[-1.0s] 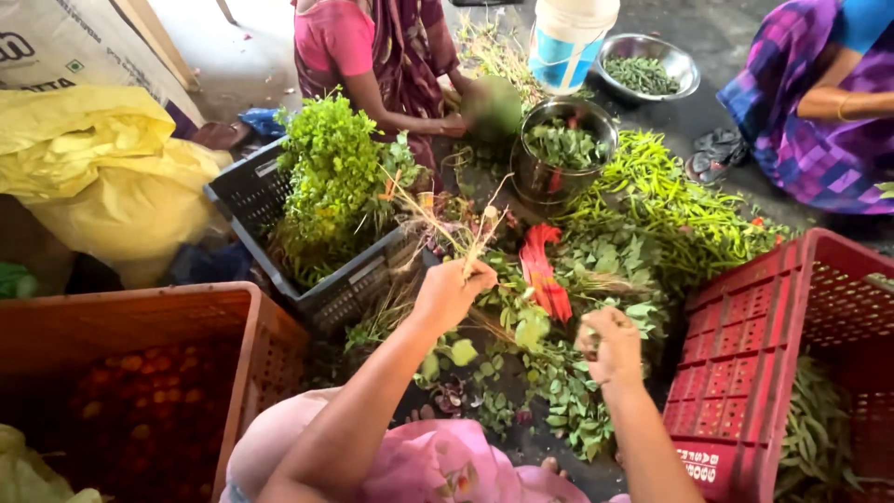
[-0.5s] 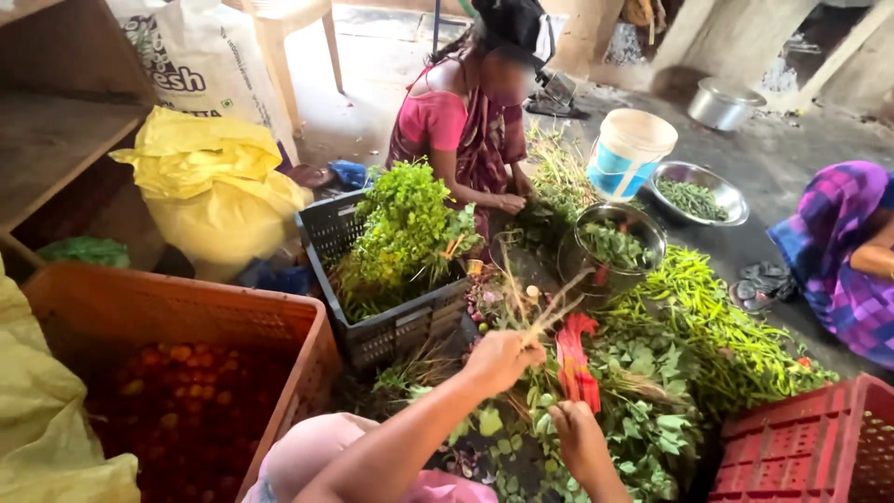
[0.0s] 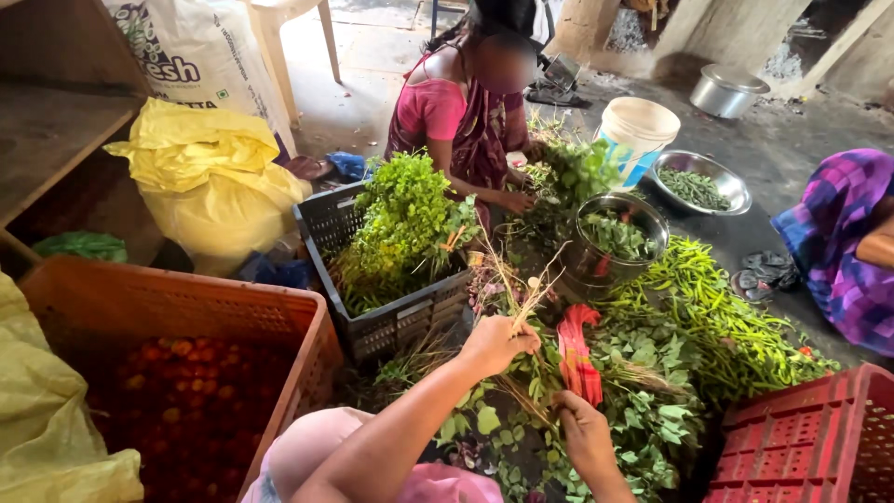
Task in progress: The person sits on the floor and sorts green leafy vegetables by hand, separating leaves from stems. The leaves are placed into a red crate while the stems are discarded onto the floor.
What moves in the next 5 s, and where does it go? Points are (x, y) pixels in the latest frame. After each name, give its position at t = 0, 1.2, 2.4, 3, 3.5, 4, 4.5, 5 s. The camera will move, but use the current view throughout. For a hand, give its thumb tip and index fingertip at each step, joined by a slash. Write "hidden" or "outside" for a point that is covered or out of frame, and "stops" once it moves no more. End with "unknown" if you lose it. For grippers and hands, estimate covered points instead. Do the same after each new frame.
bunch of leafy stems with pale roots: (518, 324) (537, 360) (557, 377) (560, 391) (545, 366) (541, 355) (560, 378) (538, 348)
left hand: (534, 343)/(533, 343) (563, 358)/(562, 362) (561, 385)/(570, 357) (578, 402)/(575, 392) (550, 360)/(549, 358) (553, 356)/(549, 352) (569, 386)/(567, 380) (544, 360)/(549, 352)
right hand: (564, 410)/(552, 402) (530, 406)/(546, 382) (556, 411)/(559, 404) (557, 410)/(560, 394) (543, 415)/(543, 418) (571, 404)/(562, 393) (552, 409)/(558, 408) (573, 392)/(568, 392)

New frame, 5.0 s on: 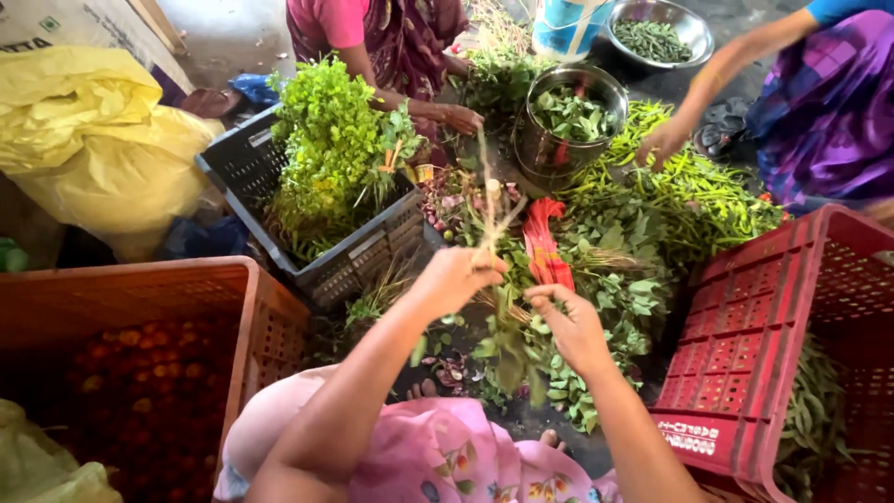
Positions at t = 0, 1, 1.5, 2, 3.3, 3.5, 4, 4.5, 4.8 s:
bunch of leafy stems with pale roots: (493, 265) (521, 283) (509, 280) (500, 263) (390, 228) (398, 234) (372, 236) (363, 202) (453, 225)
left hand: (500, 277)/(505, 268) (526, 293)/(530, 286) (518, 289)/(519, 286) (510, 277)/(514, 271) (412, 249)/(414, 246) (409, 253)/(409, 250) (383, 252)/(382, 245) (405, 215)/(406, 208) (479, 231)/(480, 226)
right hand: (535, 302)/(531, 302) (514, 321)/(513, 310) (519, 316)/(519, 313) (545, 305)/(536, 294) (620, 143)/(623, 148) (600, 58)/(623, 26) (505, 193)/(489, 189) (442, 372)/(434, 353) (530, 256)/(524, 250)

